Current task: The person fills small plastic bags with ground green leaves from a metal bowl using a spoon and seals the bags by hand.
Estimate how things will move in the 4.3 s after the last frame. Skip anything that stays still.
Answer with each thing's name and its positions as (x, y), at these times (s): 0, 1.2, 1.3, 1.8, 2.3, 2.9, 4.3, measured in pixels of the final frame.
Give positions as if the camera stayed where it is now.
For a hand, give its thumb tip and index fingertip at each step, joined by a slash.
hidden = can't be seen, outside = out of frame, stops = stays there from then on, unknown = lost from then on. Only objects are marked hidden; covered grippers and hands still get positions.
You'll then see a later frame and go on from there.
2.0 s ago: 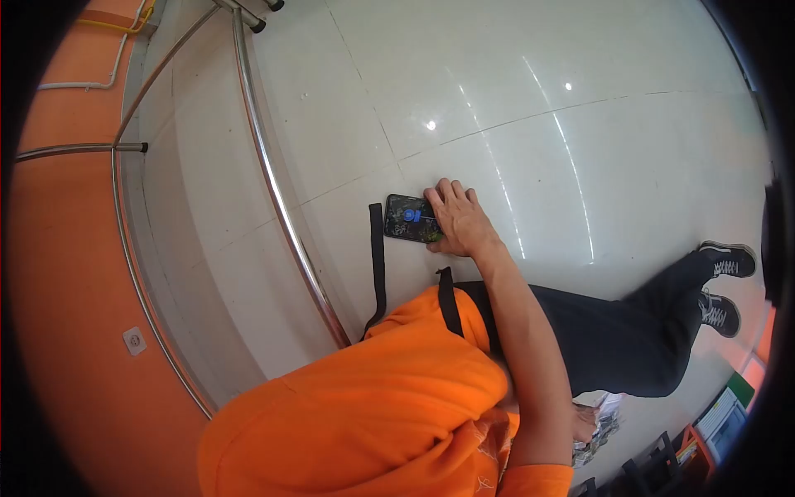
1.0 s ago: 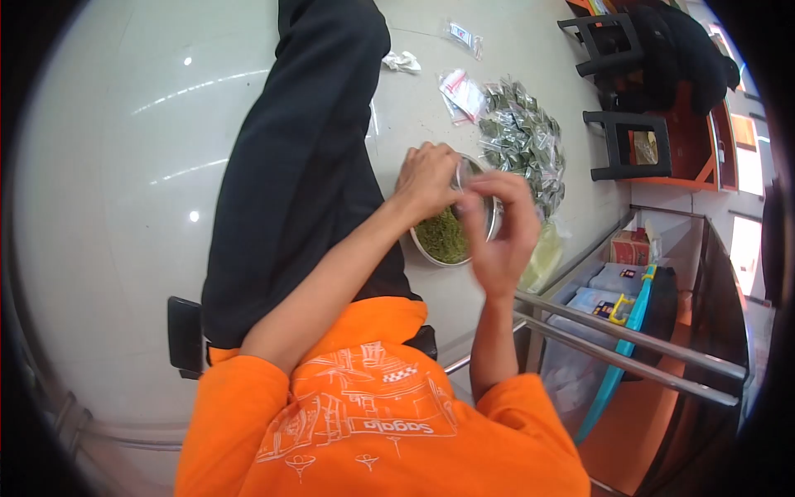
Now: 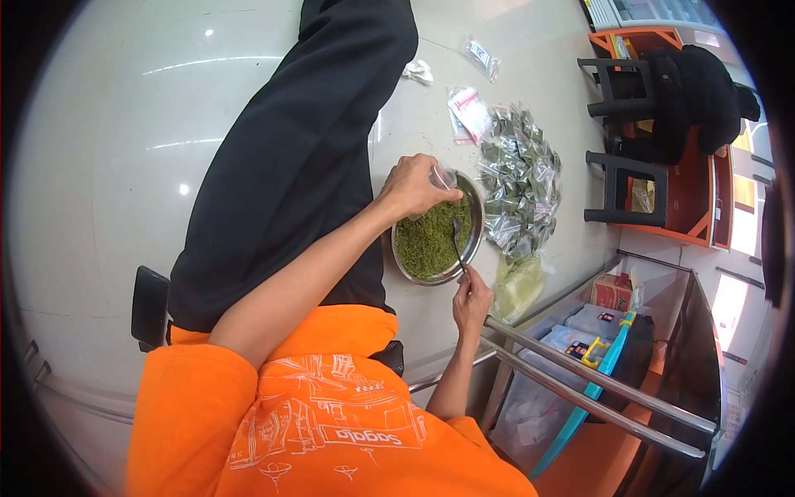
black spoon: (457, 241) (459, 257) (459, 256) (455, 262) (479, 258) (480, 263) (501, 247)
small clear zip bag: (442, 178) (442, 177) (444, 181) (453, 209) (466, 220) (470, 235) (480, 226)
left hand: (458, 196)/(436, 183) (457, 195)/(434, 179) (456, 197)/(436, 180) (450, 220)/(450, 198) (456, 227)/(464, 209) (454, 235)/(469, 219) (484, 251)/(481, 220)
right hand: (468, 274)/(466, 264) (465, 283)/(474, 281) (465, 283)/(476, 281) (463, 285)/(475, 282) (487, 290)/(502, 291) (496, 289)/(515, 283) (519, 291)/(521, 275)

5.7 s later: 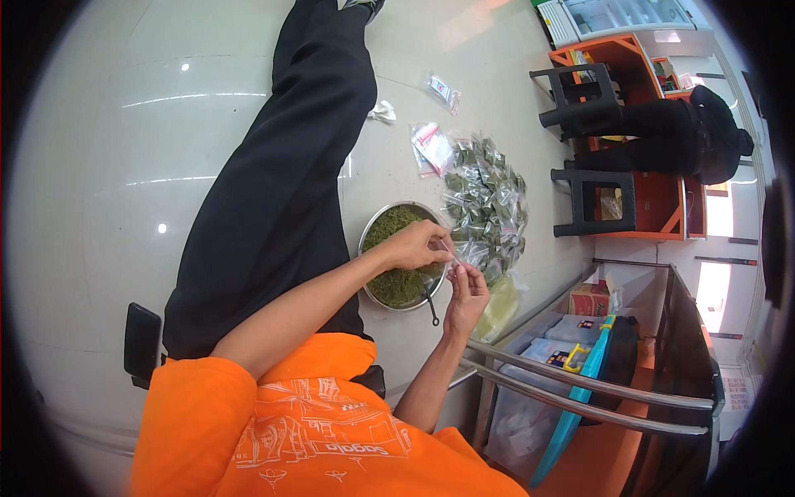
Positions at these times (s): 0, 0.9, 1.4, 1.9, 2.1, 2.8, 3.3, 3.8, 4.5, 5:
small clear zip bag: (446, 255) (445, 261) (447, 267) (452, 265) (450, 262) (449, 262) (473, 257) hidden hidden hidden
left hand: (448, 259)/(449, 255) (451, 264)/(448, 259) (448, 265)/(449, 259) (452, 263)/(449, 257) (452, 262)/(449, 257) (454, 261)/(447, 254) (449, 217)/(436, 221) (423, 259)/(436, 243) (434, 227)/(430, 219) (434, 210)/(427, 204)
right hand: (461, 267)/(462, 263) (455, 269)/(457, 266) (455, 274)/(459, 270) (459, 273)/(461, 269) (457, 273)/(458, 269) (454, 275)/(456, 272) (482, 262)/(474, 267) (455, 193)/(458, 192) (427, 164)/(434, 156) (446, 158)/(450, 154)

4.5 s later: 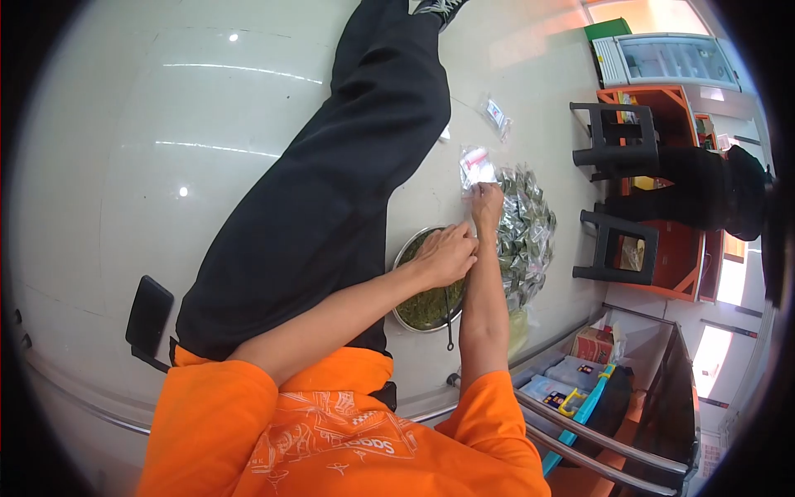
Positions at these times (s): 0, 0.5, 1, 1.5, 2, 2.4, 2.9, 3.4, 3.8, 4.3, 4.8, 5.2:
small clear zip bag: hidden (489, 192) (491, 263) (494, 286) (490, 284) (487, 282) (483, 277) (486, 296) (490, 301) (485, 306) (493, 289) (489, 291)
left hand: (473, 260)/(470, 251) (477, 243)/(469, 234) (487, 267)/(485, 263) (498, 293)/(489, 287) (494, 291)/(486, 283) (485, 288)/(474, 288) (475, 281)/(462, 280) (481, 295)/(499, 281) (481, 292)/(488, 286) (482, 294)/(487, 290) (475, 300)/(484, 296) (473, 300)/(482, 294)
right hand: (471, 189)/(479, 182) (492, 188)/(496, 184) (487, 274)/(491, 266) (481, 295)/(491, 286) (490, 294)/(485, 290) (490, 291)/(487, 289) (476, 290)/(481, 280) (476, 297)/(481, 287) (468, 295)/(475, 284) (469, 299)/(480, 281) (469, 301)/(477, 282) (467, 302)/(471, 295)

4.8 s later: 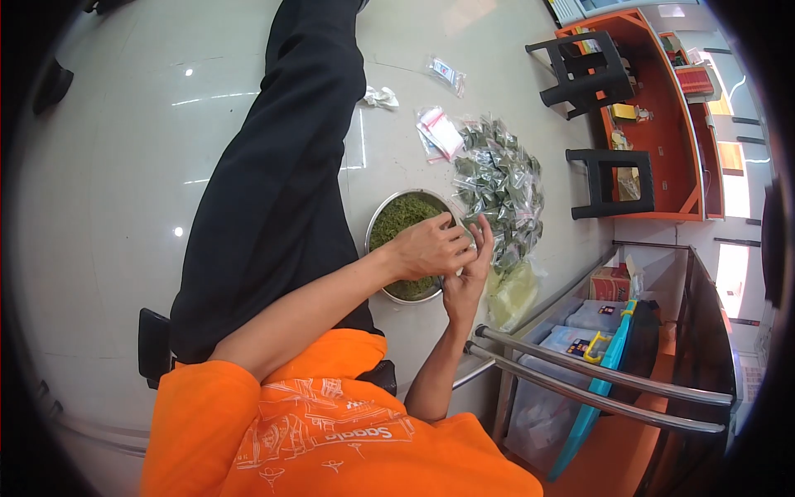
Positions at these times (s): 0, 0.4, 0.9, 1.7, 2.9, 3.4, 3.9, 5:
black spoon: (440, 283) (440, 283) (440, 283) (450, 226) (440, 272) stops
small clear zip bag: (470, 241) (465, 244) (454, 230) (411, 194) stops
left hand: (453, 257)/(461, 250) (452, 257)/(458, 249) (451, 239)/(448, 222) (426, 210)/(400, 200) stops
right hand: (447, 259)/(449, 237) (444, 260)/(446, 252) (461, 260)/(466, 249) (469, 253)/(465, 236) (450, 284)/(447, 275) (450, 289)/(464, 286) stops

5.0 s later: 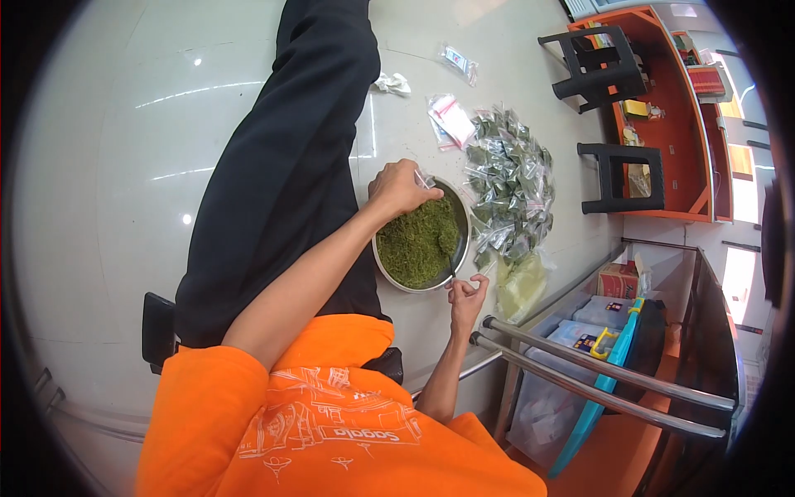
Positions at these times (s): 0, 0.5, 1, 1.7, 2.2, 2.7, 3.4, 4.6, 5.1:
black spoon: (450, 258) (453, 263) (481, 261) (469, 260) (470, 248) (458, 251) (443, 270) stops
small clear zip bag: (424, 179) (424, 181) (452, 221) (456, 242) (465, 231) (454, 207) (462, 226) (460, 238) (462, 239)
left hand: (440, 197)/(415, 184) (439, 199)/(414, 188) (448, 229)/(448, 210) (445, 249)/(454, 232) (463, 253)/(459, 226) (468, 233)/(449, 203) (467, 220)/(465, 215) (468, 232)/(467, 225) (468, 228)/(468, 223)
right hand: (456, 279)/(472, 278) (457, 278)/(473, 279) (483, 282)/(502, 281) (475, 272)/(482, 262) (488, 268)/(488, 259) (470, 260)/(471, 253) (476, 236)/(477, 232) (472, 238)/(475, 235) (481, 242)/(484, 238)

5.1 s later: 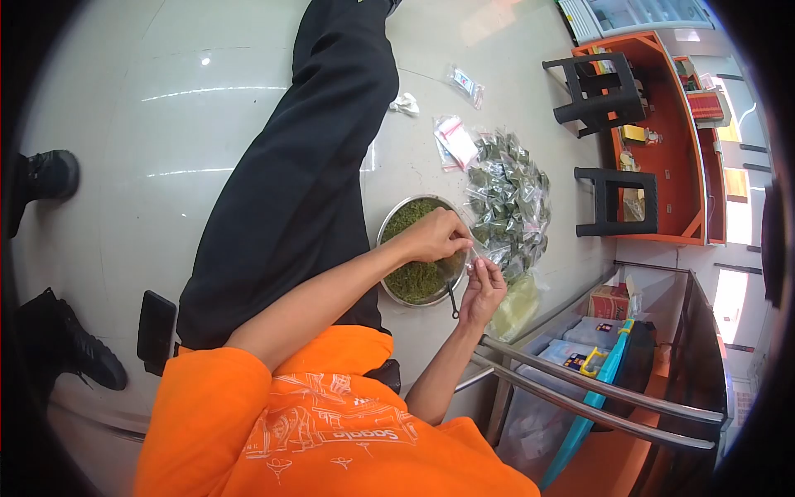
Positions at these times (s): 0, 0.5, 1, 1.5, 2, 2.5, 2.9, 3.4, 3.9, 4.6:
small clear zip bag: (462, 258) (465, 260) (461, 258) (459, 257) (466, 259) (515, 233) hidden hidden hidden hidden
small clear zip bag: hidden hidden hidden hidden hidden hidden hidden hidden (450, 156) (464, 202)
left hand: (470, 248)/(469, 243) (470, 253)/(464, 246) (470, 255)/(466, 248) (468, 256)/(463, 249) (472, 249)/(462, 242) (479, 213)/(467, 207) (467, 188)/(456, 192) (463, 183)/(453, 188) (442, 160)/(443, 171) (459, 199)/(460, 203)
right hand: (480, 262)/(483, 258) (475, 260)/(476, 256) (473, 259)/(474, 255) (469, 258)/(471, 253) (482, 267)/(483, 260) (518, 246)/(517, 244) (466, 150)/(476, 144) (449, 146)/(452, 147) (470, 151)/(471, 146) (466, 214)/(472, 200)

